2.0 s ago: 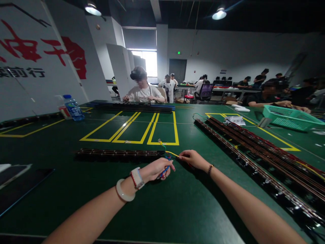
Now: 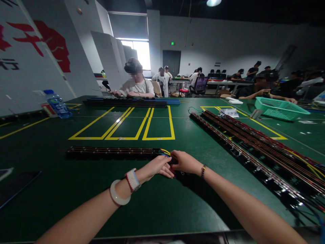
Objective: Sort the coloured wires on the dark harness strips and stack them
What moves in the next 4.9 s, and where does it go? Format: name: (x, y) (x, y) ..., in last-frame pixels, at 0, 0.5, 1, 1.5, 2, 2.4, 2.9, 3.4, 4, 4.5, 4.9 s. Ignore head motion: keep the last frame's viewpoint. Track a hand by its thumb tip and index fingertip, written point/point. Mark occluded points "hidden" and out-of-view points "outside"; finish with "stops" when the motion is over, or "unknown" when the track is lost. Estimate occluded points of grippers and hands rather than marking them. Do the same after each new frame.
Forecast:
left hand: (174, 158)/(172, 164) (172, 155)/(174, 155) (170, 155)/(174, 155) (171, 156)/(176, 156) (169, 156)/(172, 158) (169, 154)/(174, 156) (170, 155)/(174, 157) (167, 156)/(171, 156) (170, 156)/(172, 159) (169, 162)/(163, 173) (170, 159)/(166, 168)
right hand: (172, 165)/(171, 160) (172, 158)/(169, 159) (172, 156)/(172, 156) (177, 152)/(178, 152) (175, 148)/(177, 149) (177, 161)/(171, 155) (173, 144)/(171, 147) (132, 150)/(138, 150) (172, 151)/(172, 152) (172, 152)/(171, 153) (170, 146)/(168, 143)

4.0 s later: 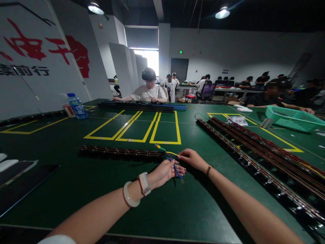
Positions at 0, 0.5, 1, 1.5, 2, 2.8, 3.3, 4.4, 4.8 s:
left hand: (176, 160)/(179, 163) (176, 165)/(169, 176) (176, 163)/(173, 172) (175, 164)/(176, 169) (173, 160)/(175, 161) (173, 157)/(176, 156) (174, 160)/(174, 162) (172, 159)/(172, 164) (173, 160)/(175, 161)
right hand: (178, 155)/(178, 156) (178, 157)/(178, 158) (177, 150)/(175, 147) (175, 147)/(173, 145) (180, 154)/(177, 147) (179, 158)/(176, 159) (176, 161)/(176, 164) (181, 150)/(183, 151) (179, 172)/(172, 165)

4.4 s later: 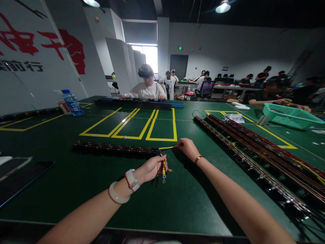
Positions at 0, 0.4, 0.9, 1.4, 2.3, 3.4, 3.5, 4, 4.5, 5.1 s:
left hand: (167, 156)/(167, 161) (167, 157)/(170, 158) (169, 160)/(171, 162) (168, 161)/(172, 162) (167, 161)/(163, 172) (168, 165)/(159, 175) (168, 164)/(159, 174) (168, 158)/(166, 165) (166, 157)/(168, 157) (171, 162)/(174, 164)
right hand: (176, 148)/(179, 148) (173, 169)/(166, 162) (164, 140)/(164, 143) (137, 148)/(137, 146) (172, 156)/(171, 156) (168, 148)/(168, 146) (172, 145)/(173, 141) (177, 153)/(171, 143) (176, 164)/(173, 161) (171, 169)/(171, 168)

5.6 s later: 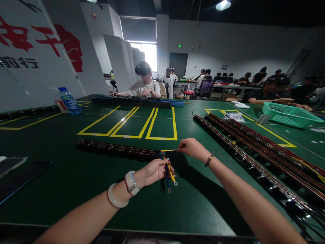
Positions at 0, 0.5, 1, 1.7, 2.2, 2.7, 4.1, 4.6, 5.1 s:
left hand: (169, 160)/(170, 163) (168, 160)/(172, 163) (170, 159)/(174, 163) (173, 163)/(174, 166) (173, 162)/(173, 167) (170, 167)/(161, 176) (171, 164)/(173, 165) (170, 161)/(172, 163) (171, 160)/(172, 163)
right hand: (178, 150)/(180, 151) (178, 168)/(172, 156) (178, 169)/(169, 171) (151, 147)/(152, 148) (171, 144)/(171, 144) (175, 158)/(174, 158) (174, 165)/(176, 163) (171, 167)/(172, 168) (171, 166)/(177, 169)

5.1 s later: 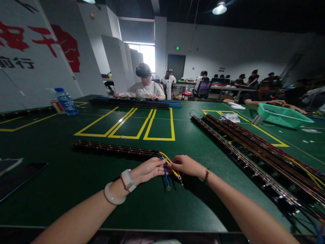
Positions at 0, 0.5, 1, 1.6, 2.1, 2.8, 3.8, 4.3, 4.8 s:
left hand: (168, 160)/(169, 163) (165, 161)/(167, 166) (166, 160)/(168, 165) (165, 160)/(168, 164) (165, 162)/(169, 166) (169, 166)/(167, 171) (165, 161)/(169, 167) (166, 162)/(167, 165) (167, 157)/(169, 161)
right hand: (168, 166)/(174, 169) (177, 151)/(180, 152) (175, 157)/(175, 153) (167, 144)/(168, 147) (134, 148)/(138, 147) (171, 156)/(171, 157) (163, 162)/(159, 150) (174, 160)/(173, 156) (170, 167)/(170, 164)

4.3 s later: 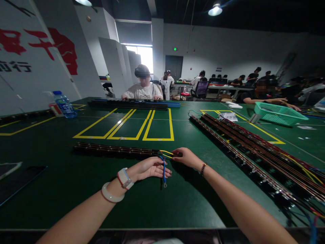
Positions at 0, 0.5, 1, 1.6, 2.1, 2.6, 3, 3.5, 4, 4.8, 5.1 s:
left hand: (165, 161)/(167, 165) (166, 156)/(169, 161) (168, 159)/(167, 163) (167, 160)/(168, 162) (164, 158)/(165, 160) (165, 159)/(166, 161) (165, 159)/(165, 160) (165, 160)/(167, 161) (165, 160)/(168, 162) (168, 161)/(164, 170) (163, 168)/(156, 174)
right hand: (173, 160)/(172, 156) (170, 166)/(169, 164) (166, 167)/(169, 169) (170, 172)/(168, 170) (179, 147)/(178, 147) (177, 151)/(177, 152) (170, 172)/(165, 169) (169, 145)/(168, 146) (138, 149)/(140, 151) (169, 155)/(170, 157) (169, 154)/(170, 156)

